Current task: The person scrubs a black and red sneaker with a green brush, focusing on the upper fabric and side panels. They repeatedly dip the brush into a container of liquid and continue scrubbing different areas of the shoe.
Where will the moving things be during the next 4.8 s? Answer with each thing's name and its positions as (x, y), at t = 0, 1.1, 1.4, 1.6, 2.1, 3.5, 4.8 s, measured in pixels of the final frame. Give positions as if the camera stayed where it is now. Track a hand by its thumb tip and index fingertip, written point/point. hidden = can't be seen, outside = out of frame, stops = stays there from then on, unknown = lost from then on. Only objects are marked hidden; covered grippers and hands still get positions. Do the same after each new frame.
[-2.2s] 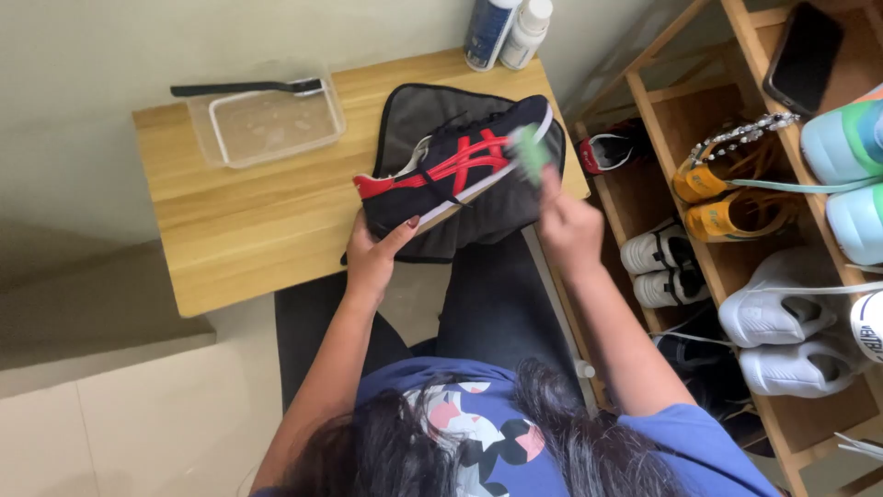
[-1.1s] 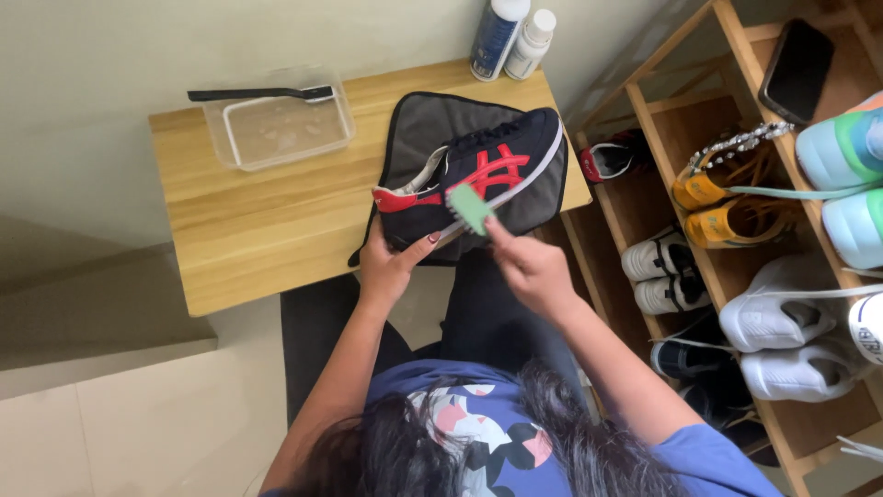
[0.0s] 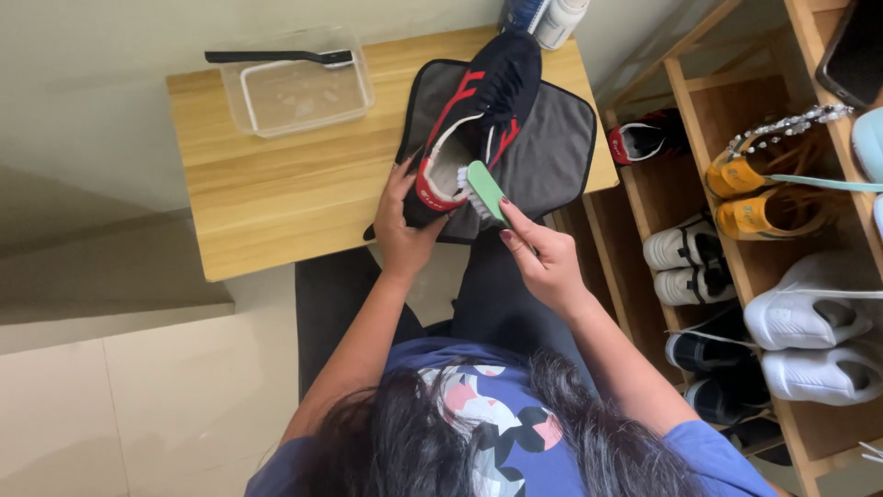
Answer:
black and red sneaker: (476, 127) (488, 128) (489, 129) (488, 128) (489, 131) (498, 142) (497, 139)
green scrub brush: (488, 196) (485, 202) (496, 201) (508, 198) (485, 205) (500, 199) (501, 202)
left hand: (453, 206)/(416, 171) (449, 207)/(431, 185) (447, 206)/(433, 186) (447, 207)/(433, 186) (448, 207)/(436, 189) (447, 208)/(438, 184) (440, 198)/(427, 181)
right hand: (506, 235)/(503, 206) (513, 233)/(502, 208) (524, 224)/(511, 200) (541, 224)/(530, 213) (511, 219)/(500, 206) (532, 215)/(516, 206) (527, 228)/(513, 215)

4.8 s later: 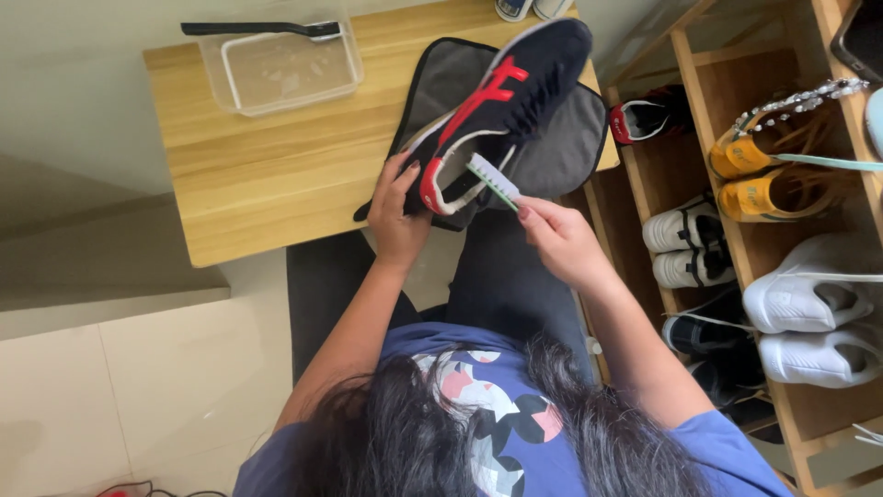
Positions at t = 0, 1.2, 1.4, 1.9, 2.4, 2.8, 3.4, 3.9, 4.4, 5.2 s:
black and red sneaker: (494, 119) (496, 111) (495, 109) (495, 109) (495, 107) (496, 109) (481, 111) (483, 104) (470, 92) (473, 107)
green scrub brush: (498, 185) (482, 155) (463, 185) (462, 194) (496, 173) (475, 199) (556, 152) (579, 139) (587, 117) (531, 148)
left hand: (435, 182)/(421, 164) (435, 190)/(420, 166) (435, 191)/(421, 168) (432, 192)/(422, 165) (436, 192)/(420, 168) (436, 189)/(418, 164) (446, 195)/(406, 148) (451, 186)/(402, 124) (449, 132)/(407, 114) (452, 161)/(411, 135)
right hand: (525, 212)/(510, 199) (502, 187)/(496, 167) (486, 208)/(480, 197) (490, 211)/(480, 199) (521, 190)/(514, 179) (503, 219)/(490, 202) (576, 184)/(575, 173) (599, 163)/(586, 163) (599, 161)/(597, 147) (544, 186)/(541, 159)

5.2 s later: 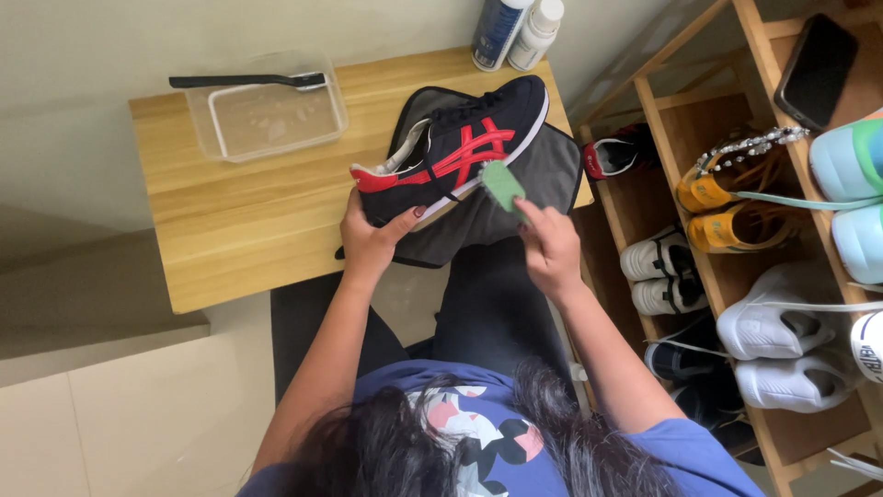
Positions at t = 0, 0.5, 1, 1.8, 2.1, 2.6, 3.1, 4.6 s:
black and red sneaker: (450, 155) (458, 164) (469, 159) (451, 174) stops
green scrub brush: (506, 191) (558, 131) (288, 111) (336, 116) (336, 91) (329, 91) (335, 75) (516, 181)
left hand: (431, 206)/(391, 181) (428, 226)/(383, 180) (434, 237)/(396, 186) (429, 231)/(393, 183) (430, 234)/(392, 181) (430, 238)/(393, 183) (433, 237)/(392, 182) (424, 229)/(394, 211)
right hand: (520, 226)/(516, 202) (570, 170)/(571, 137) (324, 126)/(310, 110) (377, 93)/(346, 104) (374, 91)/(371, 89) (369, 92)/(365, 90) (380, 84)/(366, 78) (537, 217)/(528, 199)

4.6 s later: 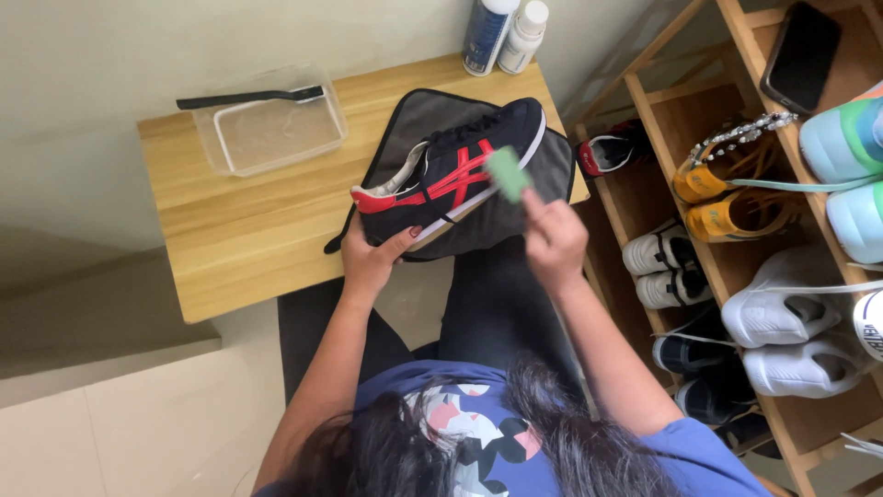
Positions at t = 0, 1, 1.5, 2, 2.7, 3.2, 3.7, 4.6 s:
black and red sneaker: (448, 174) (459, 185) (459, 186) (454, 182) (446, 176) (443, 169) (435, 165) (462, 187)
green scrub brush: (510, 177) (535, 154) (556, 145) (556, 139) (508, 176) (503, 161) (473, 170) (482, 187)
left hand: (421, 228)/(393, 212) (432, 242)/(391, 204) (432, 245)/(392, 209) (425, 238)/(386, 203) (421, 229)/(392, 213) (409, 209)/(388, 201) (404, 205)/(386, 204) (437, 249)/(392, 204)
right hand: (533, 211)/(523, 194) (562, 190)/(552, 171) (572, 178)/(568, 153) (572, 171)/(566, 150) (526, 209)/(517, 190) (520, 197)/(514, 176) (497, 200)/(487, 185) (507, 224)/(493, 202)

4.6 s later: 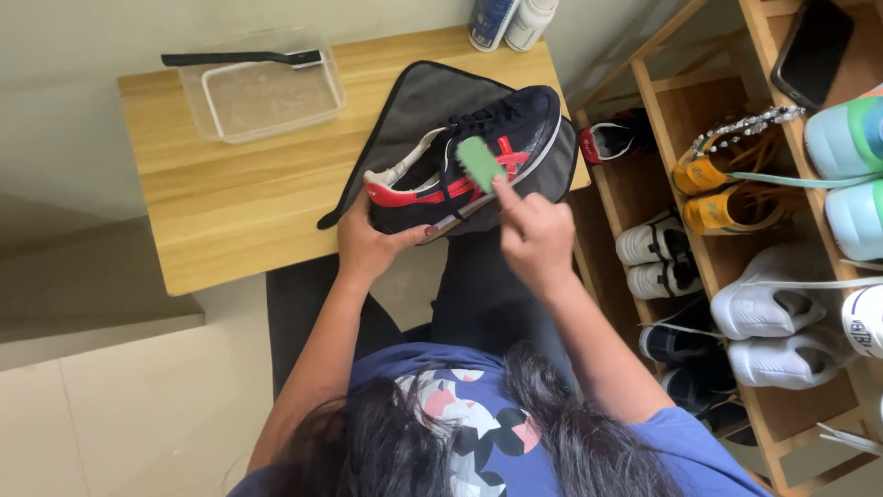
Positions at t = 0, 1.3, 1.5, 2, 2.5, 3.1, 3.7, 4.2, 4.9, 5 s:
green scrub brush: (483, 167) (491, 175) (534, 145) (567, 119) (569, 102) (556, 94) (537, 137) (551, 136) (562, 133) (527, 152)
right hand: (507, 207)/(494, 183) (516, 209)/(502, 189) (547, 188)/(540, 165) (574, 155)/(578, 132) (575, 136)/(579, 111) (566, 129)/(567, 105) (545, 178)/(545, 153) (558, 178)/(559, 153) (564, 171)/(566, 146) (539, 192)/(536, 167)

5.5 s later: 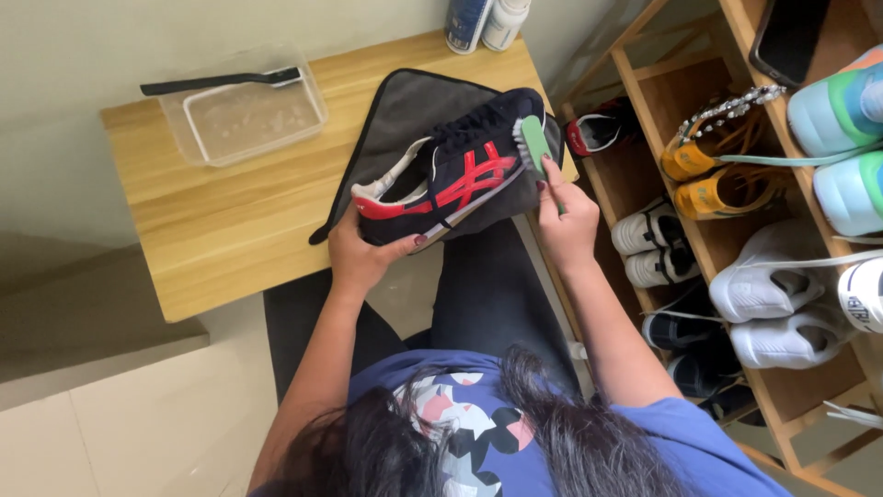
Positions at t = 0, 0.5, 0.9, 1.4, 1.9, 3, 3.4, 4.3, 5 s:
green scrub brush: (534, 149) (537, 149) (542, 144) (552, 141) (530, 146) (526, 143) (527, 146) (527, 172) (543, 147)
right hand: (546, 185)/(544, 158) (554, 187)/(549, 160) (554, 184)/(551, 154) (560, 175)/(561, 147) (545, 180)/(541, 153) (548, 180)/(539, 153) (546, 185)/(537, 158) (553, 201)/(543, 179) (558, 186)/(553, 160)

